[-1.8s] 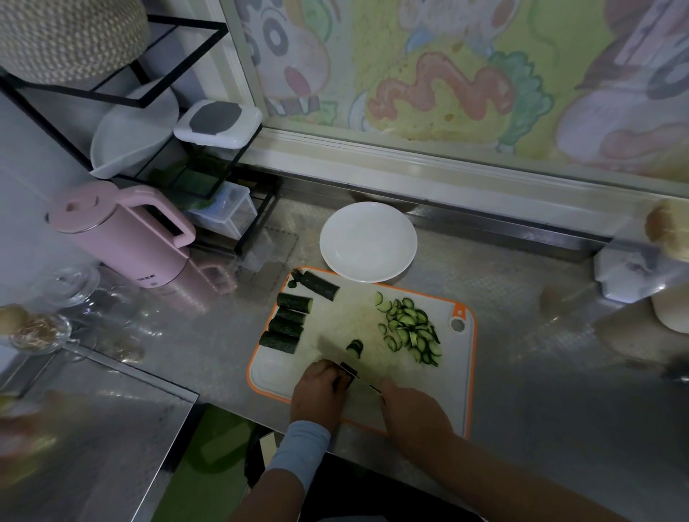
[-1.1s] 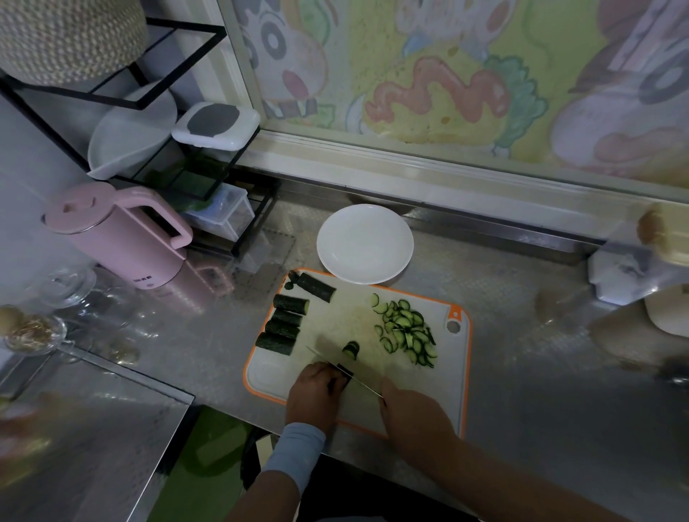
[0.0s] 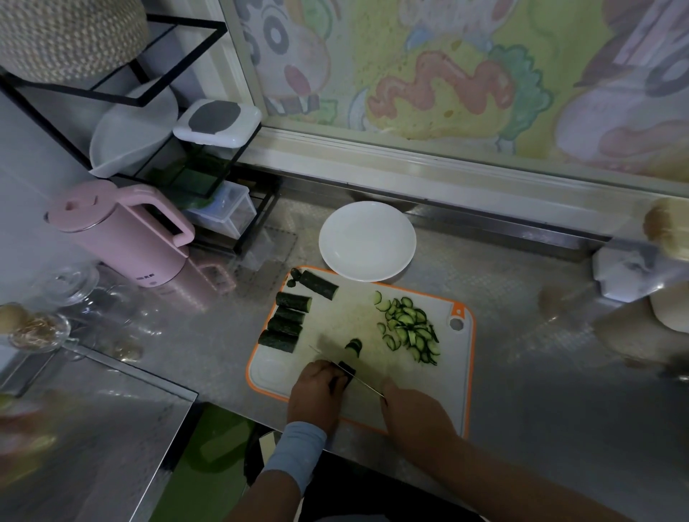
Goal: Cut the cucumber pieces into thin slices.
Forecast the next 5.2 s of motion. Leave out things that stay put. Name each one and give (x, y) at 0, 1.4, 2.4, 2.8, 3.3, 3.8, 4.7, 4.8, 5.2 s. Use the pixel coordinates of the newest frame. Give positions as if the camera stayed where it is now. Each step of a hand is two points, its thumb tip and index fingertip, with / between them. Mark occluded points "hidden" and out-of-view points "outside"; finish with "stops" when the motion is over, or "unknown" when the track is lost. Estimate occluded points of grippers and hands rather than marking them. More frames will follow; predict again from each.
kitchen cleaver: (354, 377) (337, 365) (339, 365) (350, 375) (334, 363) (350, 378) (349, 380) (352, 383) (332, 370)
left hand: (344, 380)/(344, 376) (344, 381)/(343, 383) (342, 382)/(341, 383) (343, 381)/(343, 378) (341, 383)/(342, 383) (341, 384)/(341, 385) (339, 386)/(341, 385) stops
right hand: (385, 412)/(385, 399) (366, 394)/(363, 382) (372, 383)/(368, 372) (381, 392)/(380, 386) (365, 386)/(361, 373) (380, 394)/(379, 384) (381, 396)/(380, 384) (381, 399)/(380, 382) (366, 391)/(361, 378)

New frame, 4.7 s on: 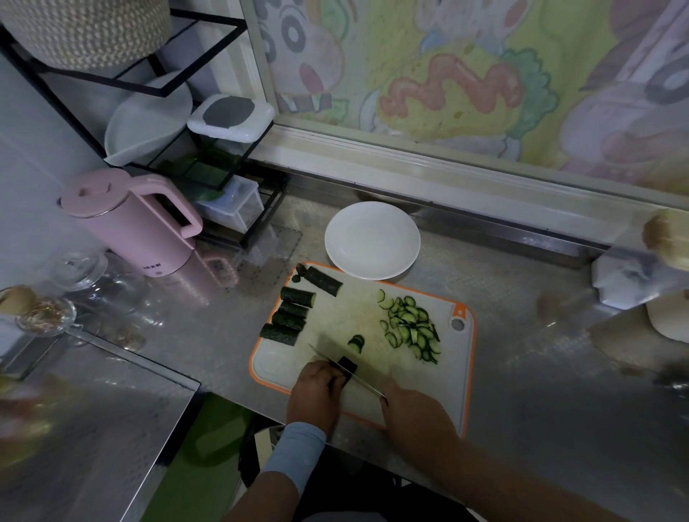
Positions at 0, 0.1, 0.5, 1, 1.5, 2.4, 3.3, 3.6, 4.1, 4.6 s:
kitchen cleaver: (352, 375) (354, 377) (335, 364) (352, 375) (332, 362) (334, 366) (330, 364) (336, 371) (344, 378) (335, 371)
right hand: (383, 391)/(382, 379) (383, 393)/(381, 377) (368, 386)/(362, 373) (382, 391)/(382, 376) (364, 380)/(362, 368) (367, 389)/(363, 365) (363, 393)/(362, 369) (366, 385)/(364, 380) (371, 393)/(369, 386) (364, 390)/(364, 382)

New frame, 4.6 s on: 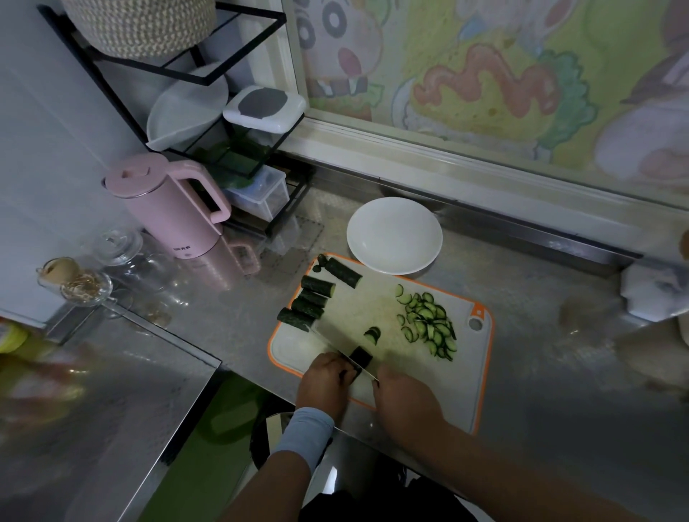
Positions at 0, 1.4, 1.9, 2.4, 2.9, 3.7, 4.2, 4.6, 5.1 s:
kitchen cleaver: (350, 360) (354, 365) (344, 352) (373, 332) (377, 332) (415, 341) (422, 346) (403, 329) (409, 326)
left hand: (352, 368)/(353, 371) (350, 371)/(351, 375) (349, 373)/(351, 373) (365, 368)/(353, 352) (360, 363)/(348, 353) (404, 329)/(405, 320) (415, 310)/(412, 314) (346, 311)/(352, 310) (387, 316)/(399, 320)
right hand: (378, 380)/(378, 373) (380, 388)/(383, 384) (375, 377)/(372, 366) (399, 356)/(407, 357) (401, 358)/(410, 365) (425, 359)/(437, 351) (436, 368)/(447, 362) (435, 349)/(436, 350) (430, 335)/(444, 365)

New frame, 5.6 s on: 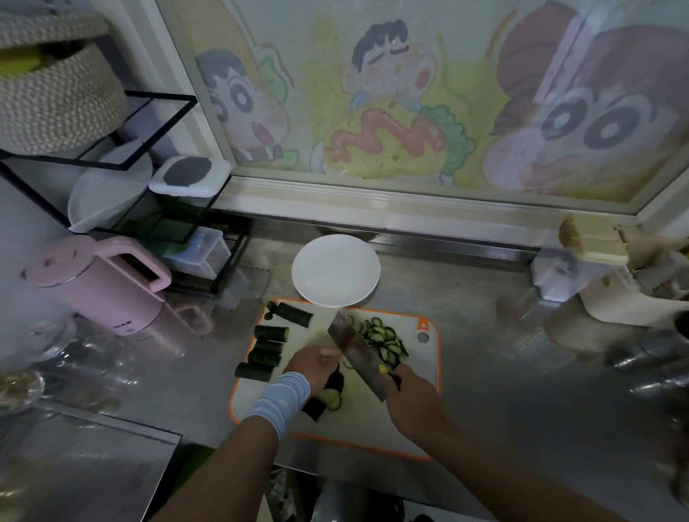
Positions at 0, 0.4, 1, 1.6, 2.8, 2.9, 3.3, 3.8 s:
kitchen cleaver: (361, 355) (337, 391) (357, 354) (364, 335) (322, 383) (322, 384) (328, 400) (331, 400)
small bunch of cucumber slices: (335, 382) (329, 377) (329, 377) (352, 359) stops
left hand: (333, 359)/(344, 360) (307, 393)/(306, 395) (333, 399)/(323, 393) (338, 356)/(347, 354) (323, 407)/(327, 402) (322, 405)/(326, 402) (323, 419)/(327, 411) (323, 402)/(327, 395)
right hand: (385, 371)/(391, 386) (362, 403)/(372, 415) (382, 377)/(388, 386) (389, 359)/(394, 369) (353, 404)/(342, 391) (354, 408)/(348, 404) (362, 425)/(357, 415) (367, 429)/(357, 412)

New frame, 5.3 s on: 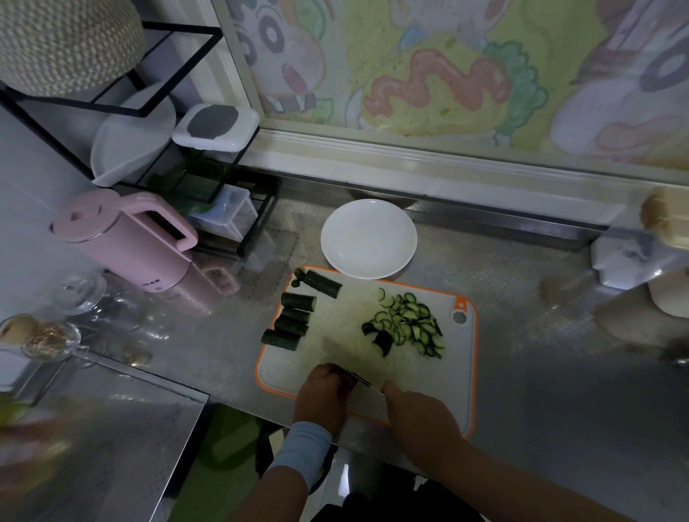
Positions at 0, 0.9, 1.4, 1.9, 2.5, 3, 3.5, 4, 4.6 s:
kitchen cleaver: (360, 379) (359, 380) (347, 367) (348, 373) (360, 383) (345, 373) (358, 384) (345, 374) (344, 373)
left hand: (349, 379)/(354, 373) (350, 380)/(355, 376) (347, 385)/(351, 383) (347, 387)/(350, 386) stops
right hand: (392, 414)/(389, 396) (386, 412)/(389, 399) (384, 425)/(381, 402) (387, 431)/(381, 400) (394, 419)/(394, 401) (377, 413)/(376, 391) (388, 417)/(393, 404) (381, 405)/(375, 388) (380, 406)/(375, 390)

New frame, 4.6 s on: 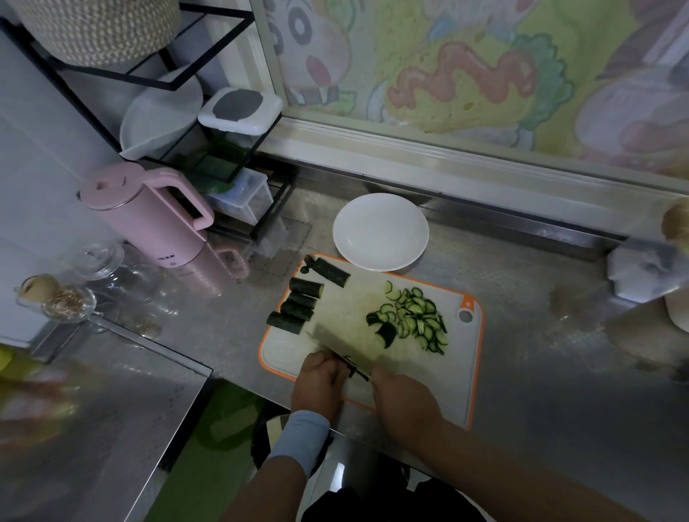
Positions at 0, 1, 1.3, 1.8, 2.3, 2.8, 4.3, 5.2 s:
kitchen cleaver: (344, 360) (336, 355) (346, 361) (351, 368) (339, 359) (354, 370) (337, 357) (346, 365)
right hand: (378, 395)/(375, 379) (374, 382)/(367, 371) (380, 395)/(378, 385) (387, 404)/(385, 393) (375, 403)/(373, 387) (386, 401)/(386, 385) (374, 412)/(371, 381) (386, 431)/(382, 403)

